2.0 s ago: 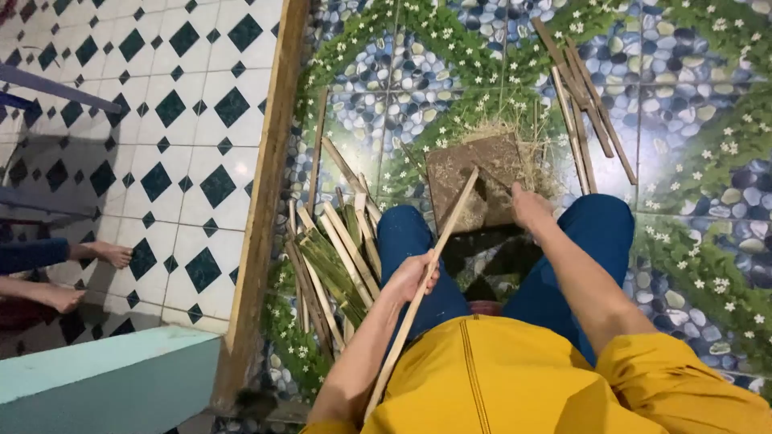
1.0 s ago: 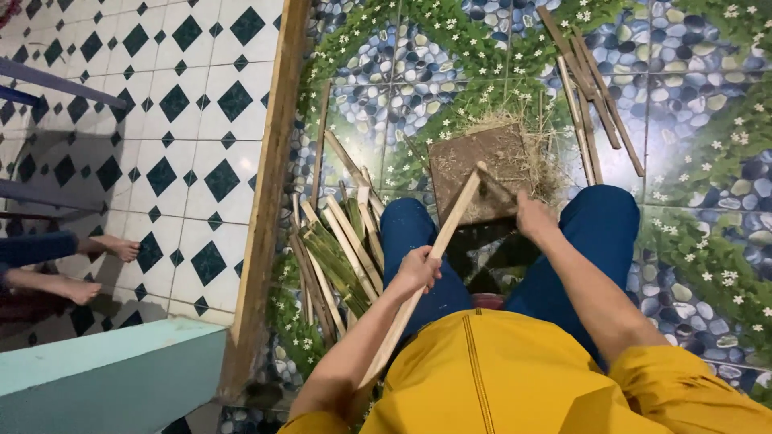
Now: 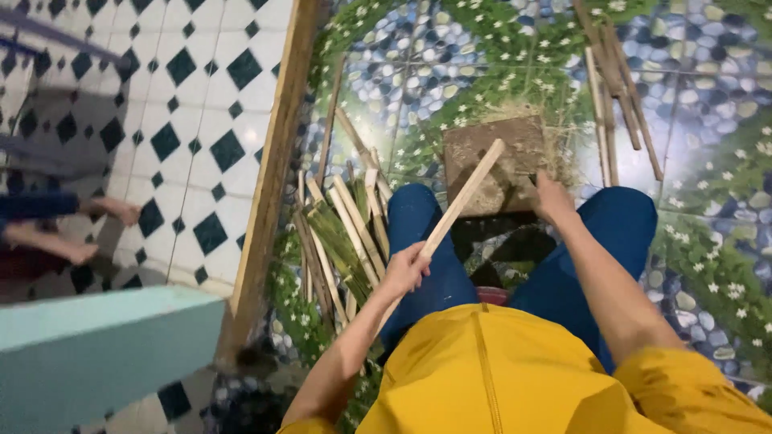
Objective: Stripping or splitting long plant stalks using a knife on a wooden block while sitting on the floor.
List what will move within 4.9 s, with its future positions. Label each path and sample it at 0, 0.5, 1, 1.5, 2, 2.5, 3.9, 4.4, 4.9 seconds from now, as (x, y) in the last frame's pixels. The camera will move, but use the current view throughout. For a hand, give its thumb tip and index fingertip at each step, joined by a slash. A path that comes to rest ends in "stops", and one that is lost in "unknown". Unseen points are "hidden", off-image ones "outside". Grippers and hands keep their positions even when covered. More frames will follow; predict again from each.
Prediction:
dark-bladed knife: (521, 177) (524, 191) (510, 205) (511, 210) (518, 211) (523, 214) (511, 212) (505, 209) (489, 202)
pale shaved bamboo strip: (428, 250) (346, 259) (365, 257) stops
green-backed bamboo strip: (363, 231) (363, 231) (363, 231) (363, 231) (363, 231) (363, 231) (363, 231) (355, 240) (375, 140)
left hand: (428, 258)/(429, 243) (351, 266)/(351, 267) (387, 285)/(377, 278) (395, 277)/(398, 283) (373, 279)/(364, 290) (365, 286)/(364, 289) (395, 292)/(376, 291) (364, 283)/(369, 283) (351, 197)/(381, 197)
right hand: (533, 198)/(538, 190) (522, 227)/(524, 220) (514, 236)/(520, 234) (519, 240)/(522, 234) (526, 243)/(533, 237) (531, 244)/(536, 237) (517, 242)/(528, 239) (511, 239)/(517, 237) (472, 244)/(473, 242)

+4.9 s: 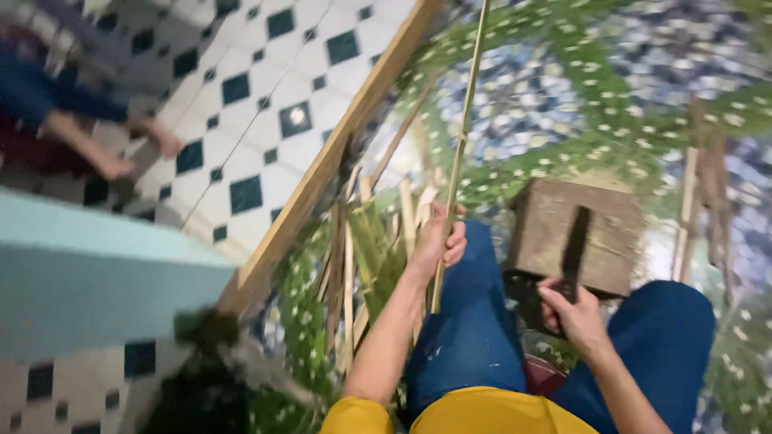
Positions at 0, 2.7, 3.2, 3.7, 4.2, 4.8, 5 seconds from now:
dark-bladed knife: (574, 251) hidden hidden hidden (563, 274) (531, 257) (561, 231)
green-backed bamboo strip: (461, 151) hidden hidden (706, 252) (746, 263) stops
green-backed bamboo strip: hidden (384, 259) (376, 267) (381, 233) (531, 252) (525, 246) (525, 249)
left hand: (437, 203)/(465, 213) (393, 298)/(377, 300) (392, 306)/(387, 302) (389, 277)/(375, 270) (519, 272)/(523, 281) (511, 269)/(514, 266) (512, 271)/(518, 268)

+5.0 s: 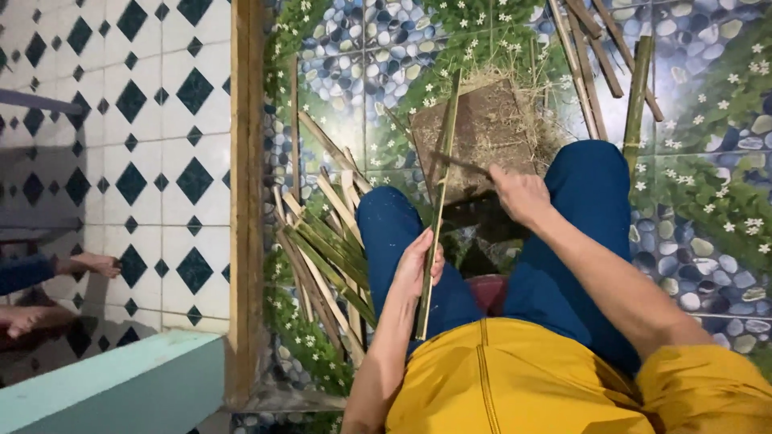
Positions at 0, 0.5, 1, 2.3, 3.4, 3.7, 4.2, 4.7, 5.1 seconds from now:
dark-bladed knife: (468, 168) (467, 172) (494, 123) (461, 186) (463, 156) (466, 153) (479, 134) (485, 142) (516, 161)
green-backed bamboo strip: (440, 203) (440, 213) (431, 234) (431, 227) (425, 229) (427, 231) (432, 242) (433, 247) (433, 216)
left hand: (432, 231)/(441, 223) (428, 243)/(442, 231) (414, 267)/(430, 256) (417, 259)/(438, 250) (415, 255)/(432, 249) (417, 259)/(435, 259) (421, 272)/(437, 271) (421, 269)/(437, 292) (425, 250)/(442, 248)
right hand: (499, 187)/(493, 175) (493, 190)/(490, 184) (516, 143)/(517, 136) (489, 193)/(486, 192) (497, 186)/(493, 171) (494, 180)/(490, 172) (509, 162)/(504, 140) (507, 176)/(509, 164) (509, 168)/(519, 169)

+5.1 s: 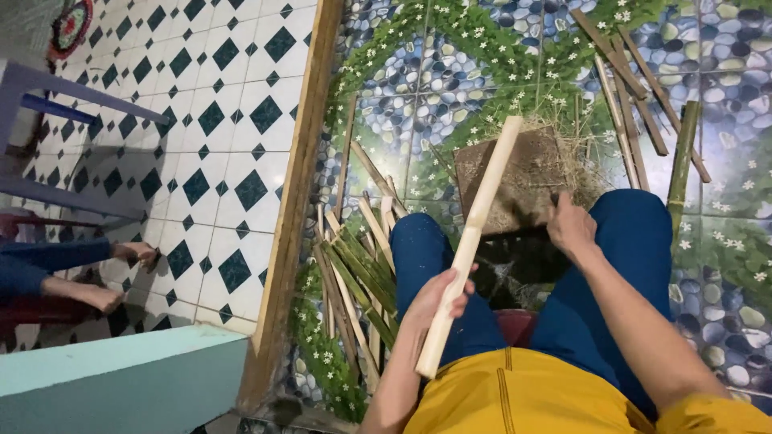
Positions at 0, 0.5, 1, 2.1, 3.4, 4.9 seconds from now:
dark-bladed knife: (555, 200) (491, 246) (500, 222) (529, 184) (461, 266) (447, 326)
green-backed bamboo strip: (469, 241) (477, 230) (478, 231) (450, 279) (455, 270) (465, 257)
left hand: (460, 270)/(475, 272) (469, 258)/(475, 255) (470, 258)/(481, 252) (440, 305)/(452, 292) (447, 287)/(457, 276) (455, 270)/(469, 264)
right hand: (547, 206)/(558, 208) (522, 257)/(514, 246) (524, 240)/(518, 229) (546, 208)/(544, 205) (507, 285)/(495, 273) (504, 332)/(478, 316)

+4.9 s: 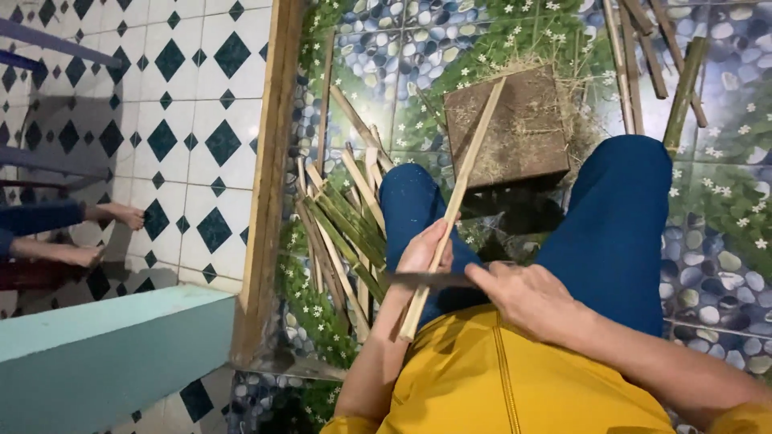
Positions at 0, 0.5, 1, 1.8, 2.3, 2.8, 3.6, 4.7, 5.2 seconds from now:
dark-bladed knife: (434, 280) (454, 245) (471, 202) (506, 146) (498, 171) (502, 152) (469, 192) (454, 183) (465, 186)
left hand: (443, 222)/(457, 215) (442, 227)/(456, 215) (444, 226)/(457, 218) (442, 230)/(455, 221) (454, 236)/(454, 226) (445, 234)/(445, 226) (433, 230)/(442, 214) (424, 234)/(426, 248) (442, 235)/(454, 230)
right hand: (493, 284)/(467, 269) (499, 264)/(488, 252) (516, 222)/(505, 212) (540, 181)/(538, 173) (537, 199)/(526, 191) (534, 181)/(532, 178) (505, 214)/(496, 197) (491, 206)/(484, 187) (498, 212)/(499, 199)

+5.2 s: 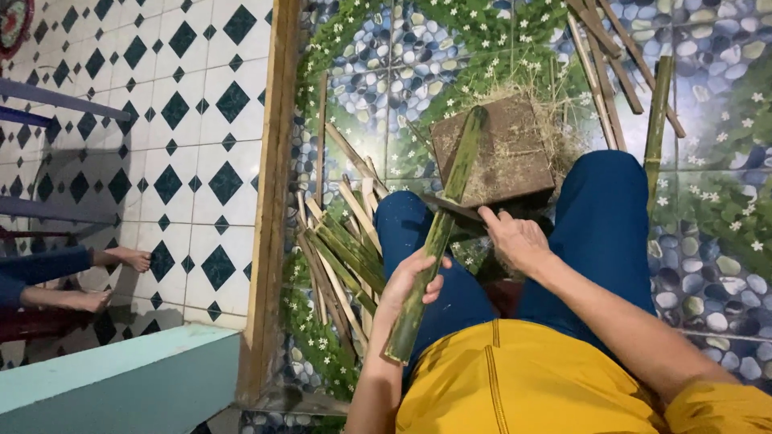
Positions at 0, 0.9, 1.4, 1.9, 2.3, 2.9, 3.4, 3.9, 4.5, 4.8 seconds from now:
dark-bladed knife: (456, 209) (464, 204) (482, 169) (487, 178) (477, 185) (493, 179) (492, 180) (495, 168) stops
green-backed bamboo strip: (438, 233) (442, 241) (441, 238) (439, 243) (436, 270) (428, 279) (421, 277) (424, 276) stops
left hand: (436, 256)/(447, 250) (437, 273)/(444, 271) (429, 273)/(435, 274) (437, 254)/(449, 251) (444, 263)/(453, 247) (438, 271)/(443, 265) (430, 267)/(439, 261) (431, 266)/(440, 259) (434, 275)/(440, 264) (433, 274)/(442, 264)
right hand: (489, 231)/(490, 218) (500, 227)/(489, 215) (513, 200)/(510, 190) (508, 210)/(510, 197) (506, 208)/(511, 206) (515, 204)/(514, 201) (512, 203)/(520, 198) (513, 191)/(522, 191) stops

